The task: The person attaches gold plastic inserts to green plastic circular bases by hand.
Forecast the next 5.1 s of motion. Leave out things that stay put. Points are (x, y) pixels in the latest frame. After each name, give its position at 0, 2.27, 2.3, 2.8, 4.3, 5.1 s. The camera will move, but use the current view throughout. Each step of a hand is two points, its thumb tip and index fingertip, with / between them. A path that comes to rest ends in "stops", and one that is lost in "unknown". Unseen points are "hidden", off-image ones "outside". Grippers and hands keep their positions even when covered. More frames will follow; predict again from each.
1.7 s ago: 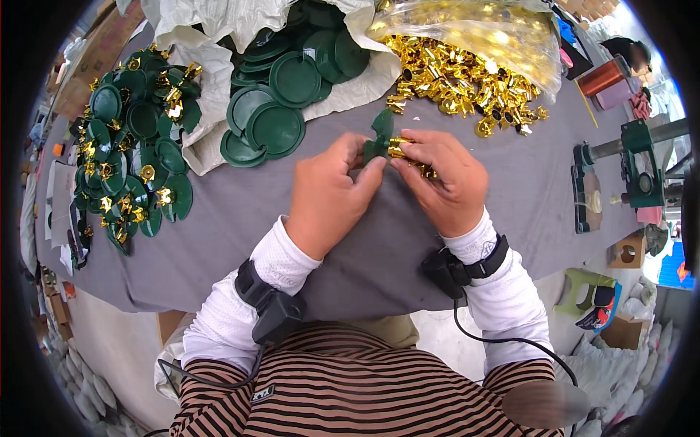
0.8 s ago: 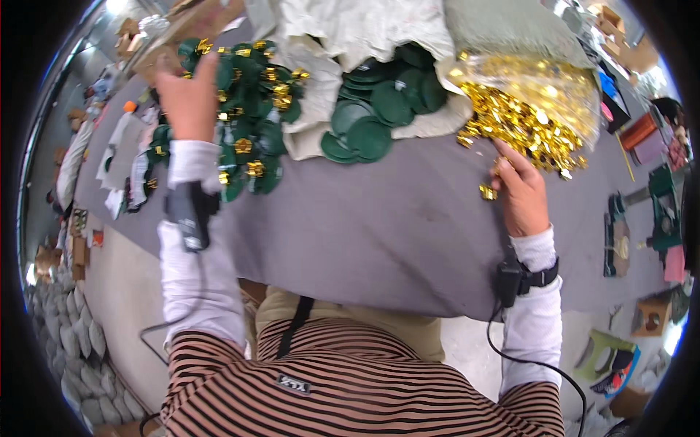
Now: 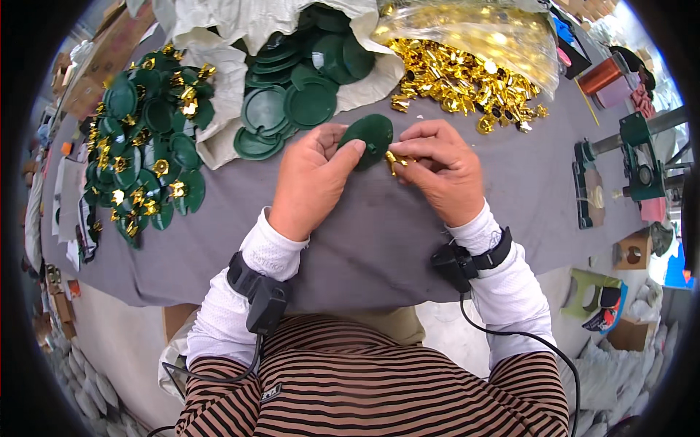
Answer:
green plastic disc: (311, 103) (348, 111) (347, 114) (369, 131) (336, 133) hidden
gold plastic insert: hidden (414, 141) (415, 140) (402, 146) (374, 126) hidden
left hand: (360, 142)/(358, 130) (342, 130)/(332, 118) (347, 128)/(334, 117) (375, 154)/(371, 149) (359, 135)/(350, 119) (206, 103)/(194, 78)
right hand: (401, 164)/(396, 149) (407, 157)/(412, 138) (409, 156)/(414, 137) (403, 160)/(406, 139) (429, 110)/(440, 95) (508, 75)/(498, 76)

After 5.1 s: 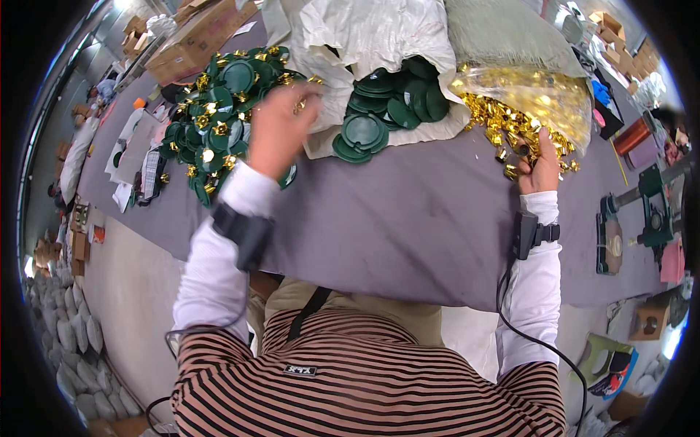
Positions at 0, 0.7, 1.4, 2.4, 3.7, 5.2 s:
green plastic disc: (362, 131) (414, 164) (437, 157) hidden hidden hidden
handful of gold inserts: (523, 160) (464, 171) (457, 174) (452, 171) (460, 164) (444, 182)
left hand: (319, 106)/(311, 83) (409, 166)/(399, 149) (430, 180)/(427, 165) (270, 61)/(260, 41) (315, 107)/(318, 98) (424, 178)/(422, 167)
right hand: (545, 130)/(538, 131) (466, 154)/(462, 150) (444, 178)/(452, 158) (452, 162)/(445, 152) (454, 158)/(457, 147) (451, 182)/(443, 170)

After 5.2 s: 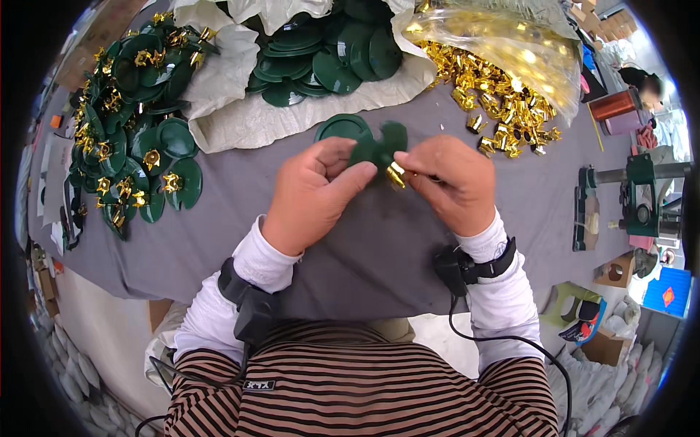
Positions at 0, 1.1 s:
handful of gold inserts: (402, 173) (426, 145)
right hand: (412, 170)/(402, 156) (433, 132)/(428, 117)

